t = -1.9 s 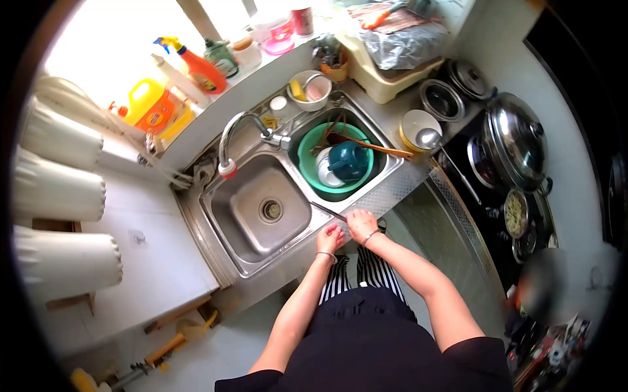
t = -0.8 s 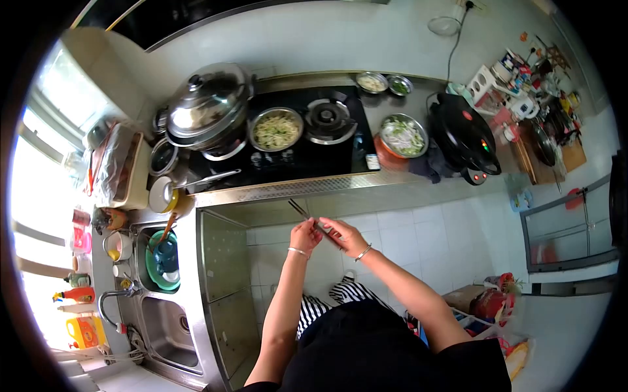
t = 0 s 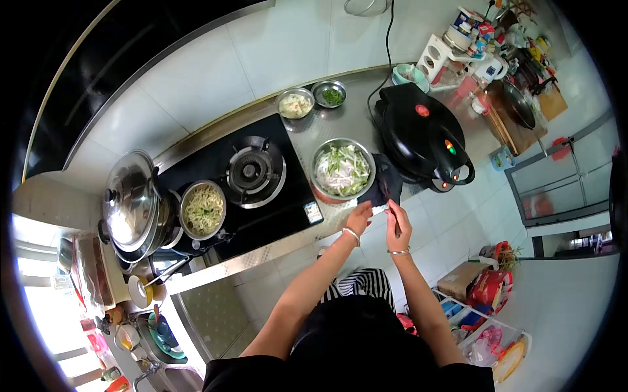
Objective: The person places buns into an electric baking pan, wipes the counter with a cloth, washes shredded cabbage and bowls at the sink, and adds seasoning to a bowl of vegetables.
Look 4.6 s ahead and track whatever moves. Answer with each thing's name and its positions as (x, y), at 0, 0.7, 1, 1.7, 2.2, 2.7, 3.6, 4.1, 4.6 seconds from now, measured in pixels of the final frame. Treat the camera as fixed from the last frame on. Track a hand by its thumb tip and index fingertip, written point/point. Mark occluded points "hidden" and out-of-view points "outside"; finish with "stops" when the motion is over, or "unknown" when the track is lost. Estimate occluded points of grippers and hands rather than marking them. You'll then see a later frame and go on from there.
pair of dark chopsticks: (388, 197) (377, 156) (373, 154) stops
left hand: (369, 207)/(369, 202) (385, 183)/(381, 174) (375, 197)/(372, 194) (348, 179)/(347, 170) (347, 179)/(344, 182) (445, 163)/(444, 156) (497, 121)/(496, 120) (491, 107)/(487, 110) (491, 113)/(488, 117)
right hand: (390, 213)/(391, 203) (385, 176)/(379, 165) (389, 188)/(380, 170) (365, 178)/(359, 165) (362, 174)/(359, 172) (447, 160)/(446, 157) (502, 124)/(500, 122) (489, 116)/(487, 113) (490, 123)/(488, 121)

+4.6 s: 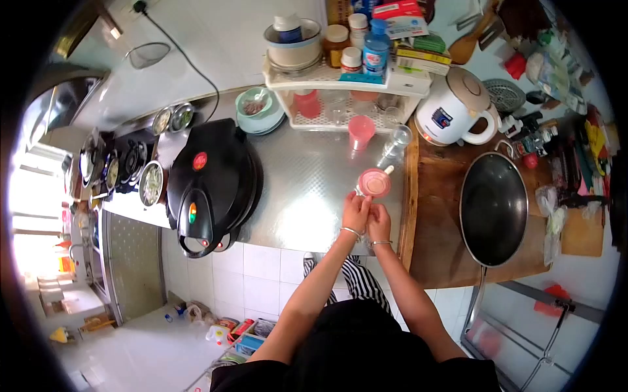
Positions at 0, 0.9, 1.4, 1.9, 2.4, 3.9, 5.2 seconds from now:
seasoning jar with pink flip lid: (372, 184) (198, 257) (143, 259) (138, 237) (124, 218) (130, 213) (131, 214)
small cream plastic spoon: (385, 173) (189, 253) (133, 255) (114, 236) (106, 217) (121, 180) (131, 184)
left hand: (368, 197)/(365, 201) (187, 288)/(194, 284) (139, 280)/(147, 280) (130, 255)/(134, 247) (113, 233)/(119, 230) (121, 226)/(125, 231) (122, 226)/(126, 231)
right hand: (367, 212)/(367, 207) (199, 283)/(198, 277) (149, 262)/(145, 255) (113, 235)/(114, 232) (105, 216)/(106, 213) (114, 177)/(116, 177) (123, 179)/(125, 180)

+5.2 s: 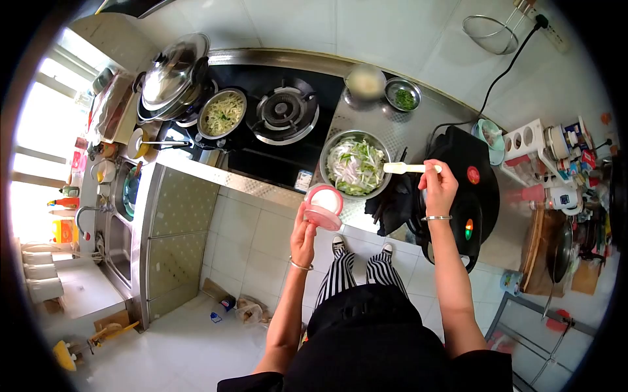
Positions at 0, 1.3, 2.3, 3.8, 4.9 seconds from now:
seasoning jar with pink flip lid: (323, 204) (319, 203) (339, 203) (523, 229) (522, 198)
small cream plastic spoon: (410, 168) (407, 165) (367, 201) (531, 225) (529, 192)
left hand: (312, 225)/(316, 233) (308, 224)/(312, 235) (324, 223)/(332, 229) (517, 246)/(514, 246) (519, 216)/(518, 210)
right hand: (431, 162)/(426, 163) (423, 160)/(420, 159) (382, 199)/(378, 197) (533, 238)/(529, 232) (530, 208)/(527, 203)

